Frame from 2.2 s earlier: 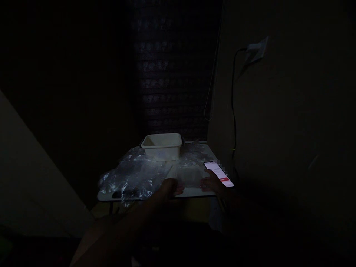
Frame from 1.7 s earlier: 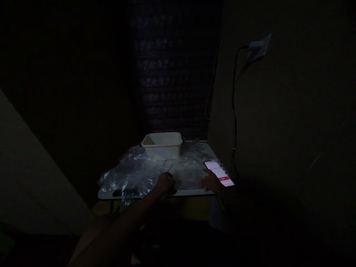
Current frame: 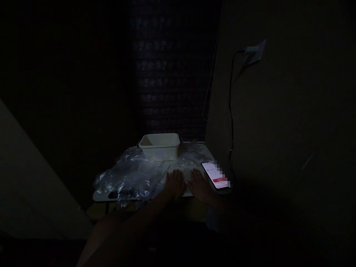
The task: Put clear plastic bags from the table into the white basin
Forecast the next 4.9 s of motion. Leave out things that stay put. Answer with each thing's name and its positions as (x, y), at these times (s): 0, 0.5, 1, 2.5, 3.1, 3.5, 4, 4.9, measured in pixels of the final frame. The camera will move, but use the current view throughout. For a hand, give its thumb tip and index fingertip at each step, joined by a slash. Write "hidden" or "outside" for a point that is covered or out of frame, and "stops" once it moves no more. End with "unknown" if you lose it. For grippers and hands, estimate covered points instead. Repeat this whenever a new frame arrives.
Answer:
clear plastic bag: (187, 179) (186, 180) (186, 180) (185, 180) (189, 180) (189, 181) (188, 170) (185, 175)
left hand: (185, 183)/(182, 173) (188, 185)/(184, 175) (189, 183)/(179, 173) (188, 185)/(180, 174) (195, 200)/(195, 188) (190, 199)/(195, 194) (174, 160)/(177, 164) (176, 171)/(178, 168)
right hand: (187, 182)/(190, 173) (185, 183)/(185, 175) (189, 180)/(191, 171) (188, 183)/(189, 175) (198, 165)/(195, 159) (197, 164)/(194, 160) (202, 158)/(190, 168) (196, 169)/(193, 166)

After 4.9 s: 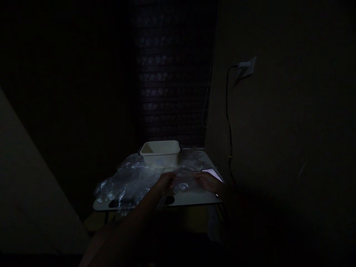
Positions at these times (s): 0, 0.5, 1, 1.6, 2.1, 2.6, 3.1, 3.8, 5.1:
right hand: (196, 176)/(194, 173) (198, 175)/(196, 171) (200, 180)/(195, 174) (197, 195)/(194, 177) (198, 197)/(194, 178) (199, 196)/(194, 177) (200, 195)/(196, 177) (178, 194)/(177, 184) (194, 187)/(196, 179)

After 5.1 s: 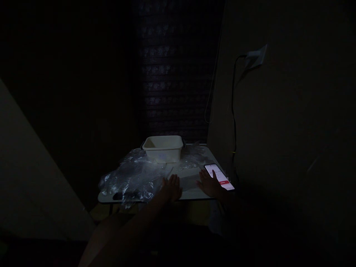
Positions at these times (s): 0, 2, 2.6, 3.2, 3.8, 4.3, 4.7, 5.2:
right hand: (197, 182)/(198, 174) (193, 185)/(190, 186) (200, 173)/(195, 171) (195, 174)/(196, 176) (196, 176)/(195, 174) (201, 175)/(196, 171) (198, 179)/(197, 173) (202, 181)/(194, 170)

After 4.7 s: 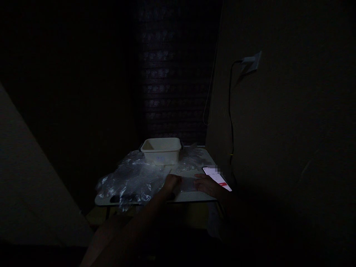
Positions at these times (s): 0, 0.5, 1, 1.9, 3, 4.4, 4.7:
clear plastic bag: (189, 184) (191, 187) (190, 191) (190, 193) stops
left hand: (181, 180)/(183, 183) (193, 201)/(187, 180) (192, 204)/(185, 184) (192, 199)/(188, 184) (192, 200)/(188, 184) (188, 203)/(189, 199) (186, 205)/(187, 205)
right hand: (196, 181)/(195, 176) (199, 184)/(192, 172) (192, 206)/(189, 184) (191, 211)/(186, 184) (190, 206)/(186, 184) (193, 205)/(189, 195) (195, 205)/(192, 200)

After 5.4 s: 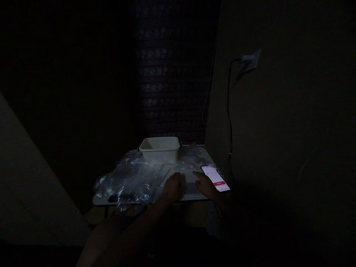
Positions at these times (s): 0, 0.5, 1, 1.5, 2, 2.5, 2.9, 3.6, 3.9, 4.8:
clear plastic bag: (189, 187) (188, 189) (190, 191) (188, 194) (188, 194) (188, 194) (188, 194) (190, 192) (190, 191) (188, 173)
left hand: (180, 185)/(181, 174) (180, 188)/(178, 178) (189, 205)/(187, 182) (191, 206)/(186, 186) unknown
right hand: (196, 182)/(192, 173) (198, 194)/(192, 180) (192, 208)/(187, 183) (190, 207)/(184, 186) (190, 206)/(184, 186) unknown

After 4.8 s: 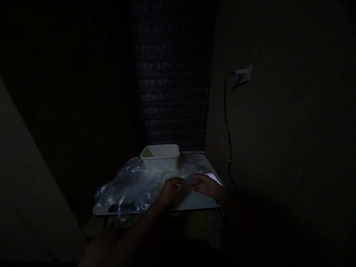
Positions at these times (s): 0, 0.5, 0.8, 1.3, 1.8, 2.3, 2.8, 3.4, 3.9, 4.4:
clear plastic bag: (189, 181) (184, 182) (183, 184) (175, 170) (167, 148) (155, 161) (153, 165) hidden hidden hidden
left hand: (182, 186)/(187, 183) (177, 178)/(177, 181) (175, 181)/(175, 178) (151, 162)/(150, 159) unknown
right hand: (194, 176)/(190, 176) (188, 179)/(186, 173) (182, 178)/(181, 176) (173, 166)/(172, 167) (169, 146)/(167, 147) (155, 155)/(154, 155) (152, 159)/(151, 157) (172, 149)/(168, 149) (188, 169)/(186, 172) (191, 175)/(187, 174)

